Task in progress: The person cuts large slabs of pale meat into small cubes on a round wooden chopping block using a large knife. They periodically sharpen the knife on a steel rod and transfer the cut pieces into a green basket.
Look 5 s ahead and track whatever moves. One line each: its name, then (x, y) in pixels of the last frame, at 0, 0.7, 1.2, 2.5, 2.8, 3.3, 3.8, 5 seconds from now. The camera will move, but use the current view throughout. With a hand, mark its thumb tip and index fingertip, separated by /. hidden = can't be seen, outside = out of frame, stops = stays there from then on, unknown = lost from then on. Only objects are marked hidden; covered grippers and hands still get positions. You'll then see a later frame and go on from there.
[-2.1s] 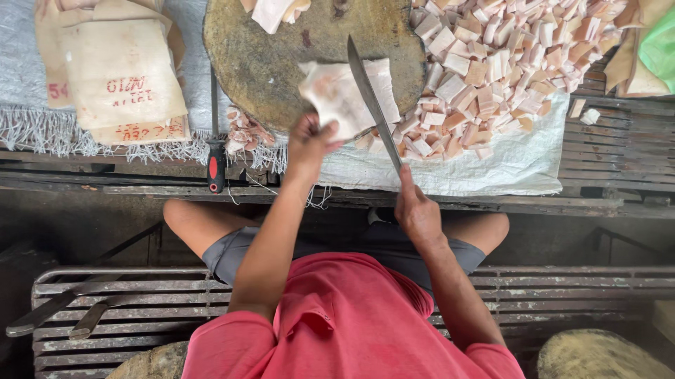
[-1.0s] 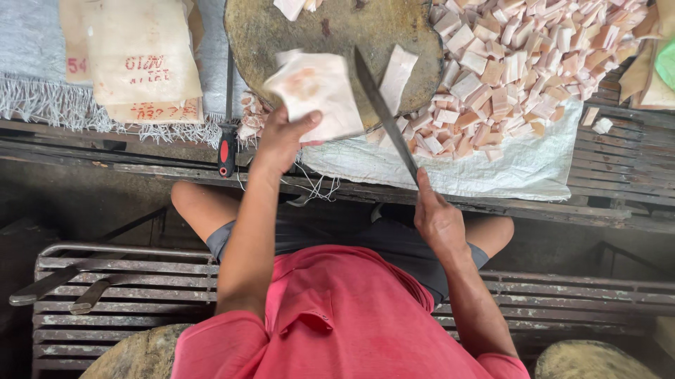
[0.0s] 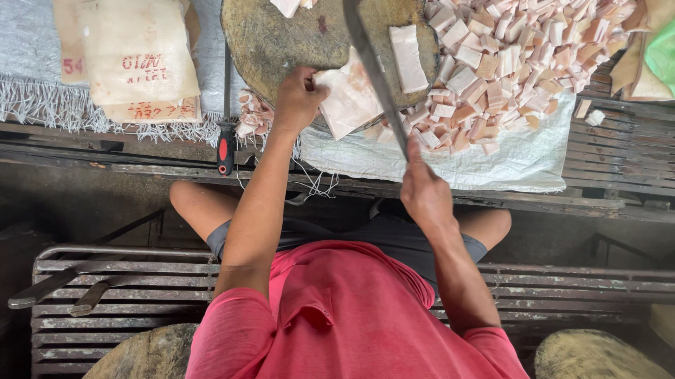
large knife: (386, 100) (372, 75) (359, 71) (358, 106) (355, 87) (403, 112) (460, 116) (423, 112)
pale meat slab: (348, 97) (355, 82) (349, 101) (336, 101) (343, 94) (351, 56) hidden hidden
pale cut meat strip: (408, 58) (408, 58) (408, 58) (408, 58) (408, 58) (408, 58) outside hidden
left hand: (327, 89)/(318, 76) (346, 71)/(338, 56) (346, 77)/(343, 71) (333, 102)/(317, 78) (348, 102)/(330, 76) (331, 71)/(338, 60) (349, 100)/(437, 64) outside
right hand: (410, 172)/(416, 138) (397, 152)/(401, 114) (388, 134)/(387, 96) (388, 179)/(390, 141) (383, 162)/(385, 122) (409, 164)/(421, 132) (444, 168)/(467, 143) (414, 167)/(433, 140)

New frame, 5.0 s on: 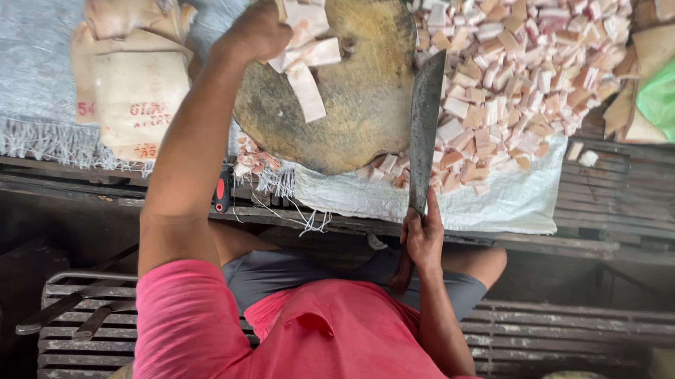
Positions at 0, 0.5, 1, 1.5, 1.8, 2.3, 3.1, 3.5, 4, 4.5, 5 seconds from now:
large knife: (422, 158) (408, 159) (412, 138) (493, 144) (418, 148) (404, 146) (395, 153) (385, 164) (421, 128) (390, 75) (386, 90)
round wooden chopping block: (322, 80) (322, 80) (322, 80) (322, 80) (322, 80) (322, 80) (322, 80) (322, 80) (322, 80) (336, 65) (329, 72)
pale pink meat strip: hidden (369, 124) (377, 131) (376, 135) (372, 137) (366, 138) (365, 140) (364, 142) hidden hidden hidden
left hand: (288, 28)/(272, 3) (368, 130)/(368, 88) (371, 153)/(369, 123) (361, 154)/(362, 131) (353, 155)/(357, 135) (353, 155)/(353, 135) (359, 158)/(352, 140) (337, 151)/(336, 139) (309, 115)/(309, 97) (251, 38)/(234, 24) (251, 55)/(244, 50)
right hand: (413, 212)/(432, 185) (407, 219)/(424, 187) (412, 204)/(428, 176) (462, 223)/(498, 210) (428, 220)/(441, 185) (418, 215)/(427, 181) (406, 230)/(418, 201) (412, 243)/(416, 209) (421, 183)/(434, 147) (399, 105)/(409, 83) (383, 120)/(420, 90)

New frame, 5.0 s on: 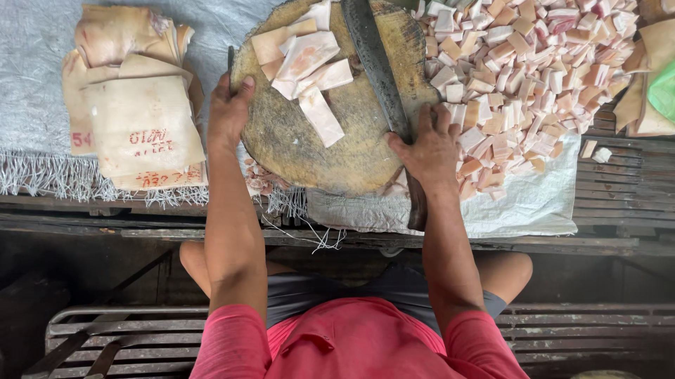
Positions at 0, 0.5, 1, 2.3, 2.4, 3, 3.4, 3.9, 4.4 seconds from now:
large knife: (392, 111) (395, 119) (399, 128) (412, 166) (408, 173) (427, 178) (414, 180) (406, 185) (396, 193)
round wooden chopping block: (335, 97) (339, 106) (340, 117) (352, 120) stops
long pale meat strip: (321, 117) (321, 117) (321, 117) (394, 192) (392, 191) (391, 188) (393, 191) (391, 192) (385, 195)
left hand: (253, 81)/(245, 74) (256, 98)/(239, 87) (265, 121)/(224, 105) (352, 196)/(361, 174) (352, 196)/(361, 174) (352, 192)/(358, 178) (360, 189)/(366, 178) (365, 188)/(369, 177) (365, 183)/(367, 175)
right hand: (391, 141)/(426, 109) (399, 156)/(418, 130) (410, 170)/(428, 143) (426, 239)/(437, 210) (425, 237)/(433, 208) (446, 249)/(453, 220) (431, 247)/(437, 220) (429, 259)/(435, 229) (423, 266)/(427, 236)

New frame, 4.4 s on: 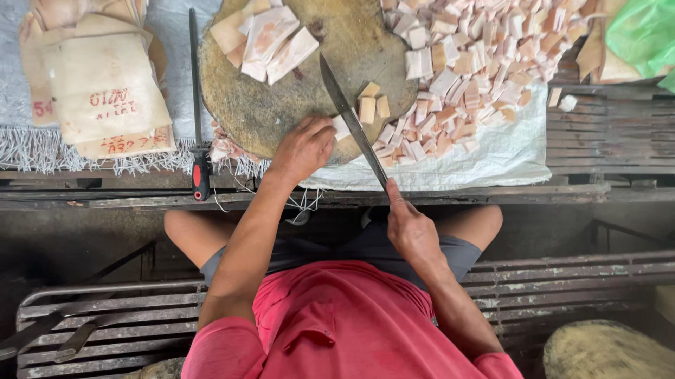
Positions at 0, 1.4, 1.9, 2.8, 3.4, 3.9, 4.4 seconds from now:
large knife: (362, 142) (424, 116) (403, 121) (371, 129) (371, 130) (402, 119) (411, 110)
rectangular pale meat strip: (292, 56) (353, 120) (346, 127) (340, 131) (349, 122) hidden hidden
wide pinkish meat strip: (269, 37) (269, 37) (269, 37) (269, 37) (269, 37) (296, 50) (343, 106)
left hand: (332, 136)/(334, 128) (335, 144)/(341, 119) (334, 145)/(330, 125) (338, 146)/(330, 128) (278, 80)/(254, 53) (295, 84)/(289, 71) (335, 107)/(336, 93)
right hand: (393, 213)/(393, 180) (428, 195)/(446, 165) (423, 201)/(431, 165) (400, 202)/(403, 169) (398, 209)/(403, 175) (420, 185)/(426, 151) (419, 186)/(432, 154)

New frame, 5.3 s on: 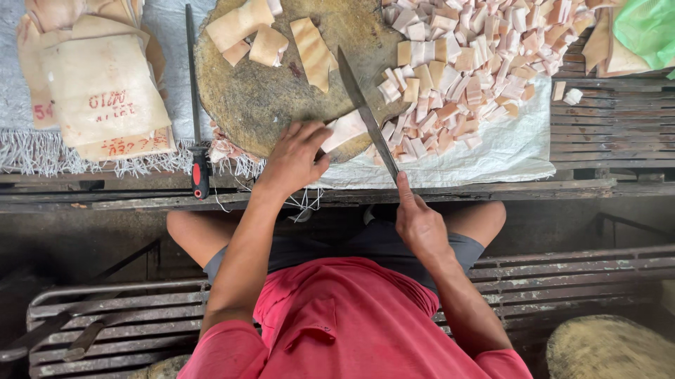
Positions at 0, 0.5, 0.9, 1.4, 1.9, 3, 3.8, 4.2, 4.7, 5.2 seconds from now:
large knife: (376, 135) (365, 138) (367, 139) (351, 150) (357, 151) (425, 103) (376, 132) (416, 112) (379, 135) (355, 152)
tan-skinned meat strip: (313, 53) (313, 53) (313, 53) (313, 53) (313, 53) (358, 115) (357, 121) (349, 123) (344, 128) hidden
left hand: (327, 158)/(327, 133) (323, 156)/(327, 139) (327, 155)/(329, 140) (324, 154)/(322, 146) (273, 88)/(292, 54) (345, 130)/(335, 104) (337, 143)/(334, 120) (338, 140)/(332, 119) (340, 146)/(329, 129) (283, 83)/(264, 61)
right hand: (402, 206)/(404, 173) (395, 209)/(394, 178) (396, 211)/(395, 179) (389, 216)/(383, 184) (398, 214)/(397, 185) (432, 184)/(447, 154) (405, 200)/(403, 167) (420, 193)/(434, 171) (403, 207)/(409, 179) (396, 217)/(394, 186)

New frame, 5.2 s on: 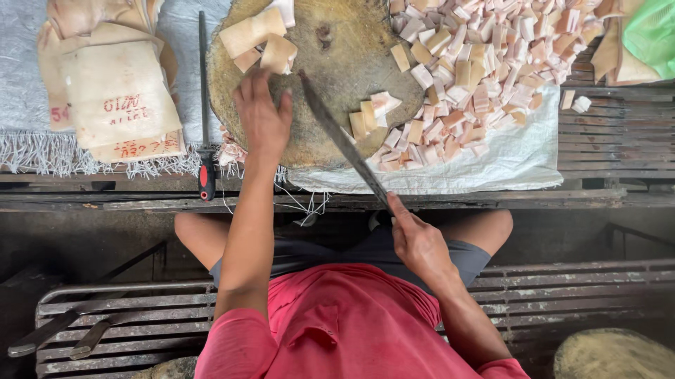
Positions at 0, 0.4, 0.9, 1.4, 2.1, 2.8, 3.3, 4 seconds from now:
large knife: (356, 160) (418, 120) (406, 138) (470, 126) (376, 144) (372, 149) (360, 147) (370, 143)
short folded meat piece: (278, 55) (294, 61) (361, 128) (354, 132) (348, 140) (344, 140) (342, 138) hidden
left hand: (287, 94)/(270, 74) (298, 87)/(285, 66) (368, 145)/(348, 108) (341, 160)/(333, 133) (320, 157)/(333, 143) (323, 154)/(336, 141) (323, 154)/(333, 144) (275, 104)/(265, 86)
right hand: (396, 224)/(394, 193) (429, 185)/(439, 156) (418, 200)/(428, 170) (450, 202)/(476, 182) (402, 213)/(404, 179) (401, 212)/(401, 182) (391, 216)/(391, 183) (400, 206)/(400, 177)

